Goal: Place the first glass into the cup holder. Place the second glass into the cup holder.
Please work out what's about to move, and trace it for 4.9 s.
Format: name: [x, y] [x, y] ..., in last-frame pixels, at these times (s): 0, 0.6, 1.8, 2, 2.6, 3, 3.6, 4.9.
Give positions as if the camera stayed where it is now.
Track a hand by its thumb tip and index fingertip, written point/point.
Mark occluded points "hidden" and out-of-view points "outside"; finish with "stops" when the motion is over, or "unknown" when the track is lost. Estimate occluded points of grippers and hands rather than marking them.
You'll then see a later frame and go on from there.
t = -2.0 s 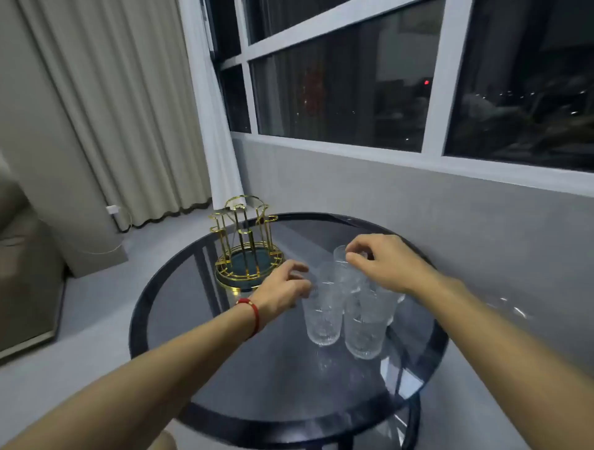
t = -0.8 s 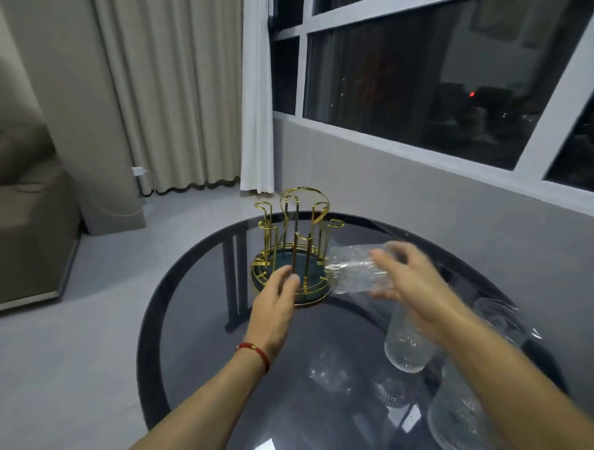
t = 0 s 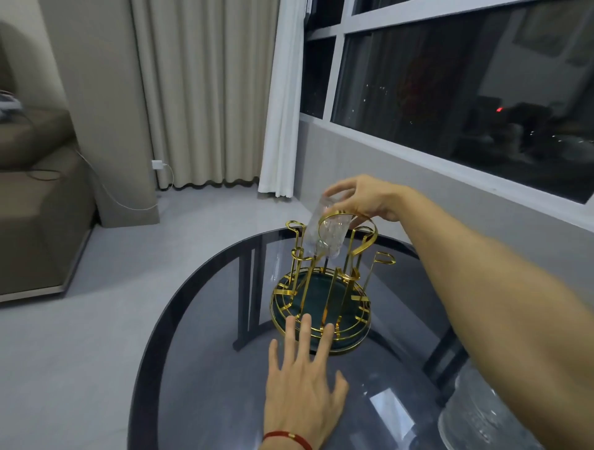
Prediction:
clear ribbed drinking glass: hidden hidden outside outside [435, 344] [454, 229] [371, 230] [359, 249]
left hand: [344, 370]/[331, 316] [340, 369]/[330, 317] outside outside/[507, 432] [401, 386]/[362, 319] [352, 378]/[342, 326] [353, 379]/[343, 328] [382, 390]/[365, 337]
right hand: [324, 215]/[321, 199] [335, 202]/[324, 200] outside outside [455, 341]/[479, 312] [448, 219]/[500, 201] [371, 228]/[378, 198] outside/[553, 416]

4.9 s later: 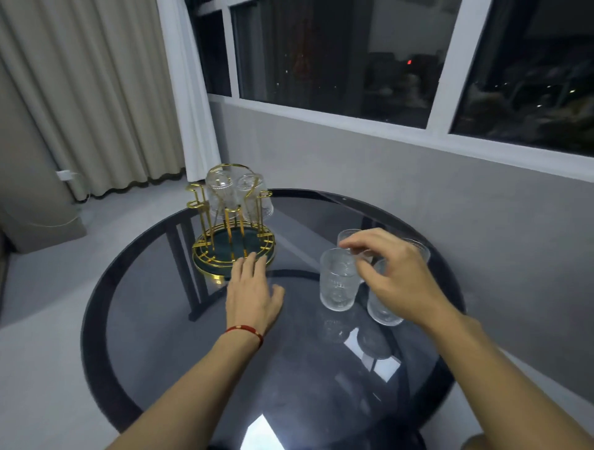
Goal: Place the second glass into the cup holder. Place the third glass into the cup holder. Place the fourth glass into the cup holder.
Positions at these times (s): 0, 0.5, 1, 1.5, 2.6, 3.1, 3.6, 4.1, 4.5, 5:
clear ribbed drinking glass: [340, 279] [338, 278] [271, 284] [269, 261] [187, 177] [192, 204] [197, 205] stops
clear ribbed drinking glass: [384, 299] [384, 299] [384, 299] [384, 299] [384, 299] [384, 299] [384, 299] [384, 299] [387, 295] [296, 274]
left hand: [277, 283]/[262, 254] [364, 284]/[322, 244] [287, 284]/[261, 257] [248, 273]/[236, 246] [238, 292]/[230, 258] [234, 293]/[227, 259] [234, 294]/[225, 261] [312, 299]/[310, 263] [347, 319]/[345, 277] [310, 278]/[282, 253]
right hand: [363, 261]/[344, 247] [371, 265]/[352, 251] [311, 278]/[299, 269] [284, 258]/[284, 252] [176, 165]/[181, 142] [187, 196]/[184, 173] [217, 223]/[208, 213] [373, 274]/[397, 243] [371, 280]/[407, 268] [327, 262]/[313, 268]

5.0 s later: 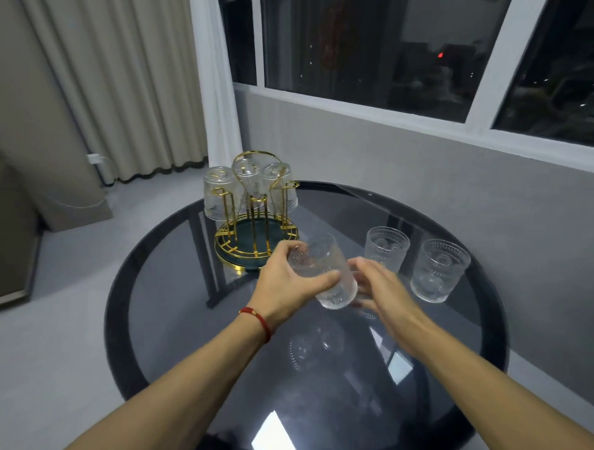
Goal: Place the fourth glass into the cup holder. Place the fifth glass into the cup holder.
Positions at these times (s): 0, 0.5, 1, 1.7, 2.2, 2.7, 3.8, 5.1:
clear ribbed drinking glass: [324, 271] [327, 208] [286, 186] [284, 204] stops
clear ribbed drinking glass: [439, 270] [439, 270] [439, 270] [439, 270] [440, 272] [441, 274] [286, 248] [223, 213]
left hand: [339, 277]/[309, 248] [274, 269]/[266, 251] [274, 276]/[266, 252] [274, 275]/[265, 250] [295, 280]/[289, 253] [334, 292]/[331, 260] [236, 250]/[249, 252] [262, 281]/[254, 251]
right hand: [356, 260]/[340, 266] [333, 198]/[359, 186] [277, 173]/[312, 149] [286, 216]/[303, 176] [409, 261]/[427, 227] [415, 268]/[454, 267] [298, 248]/[308, 224] [215, 202]/[228, 185]

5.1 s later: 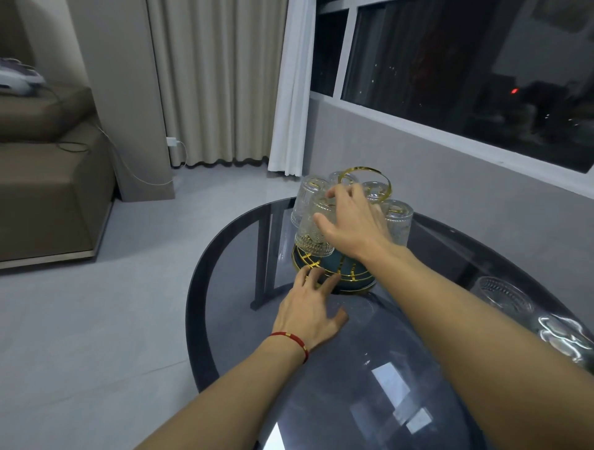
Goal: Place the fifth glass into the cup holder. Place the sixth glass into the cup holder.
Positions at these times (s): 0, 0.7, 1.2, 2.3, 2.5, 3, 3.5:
clear ribbed drinking glass: [499, 302] [499, 302] [483, 305] [403, 292] [417, 259] [380, 219] [356, 236]
left hand: [346, 306]/[338, 270] [344, 303]/[338, 270] [416, 330]/[411, 294] [363, 275]/[355, 260] [351, 307]/[343, 277] [344, 311]/[337, 274] [341, 313]/[337, 274]
right hand: [315, 212]/[328, 196] [426, 300]/[429, 266] [459, 322]/[518, 311] [421, 292]/[424, 277] [427, 264]/[452, 229] [378, 214]/[403, 179] [347, 222]/[352, 196]

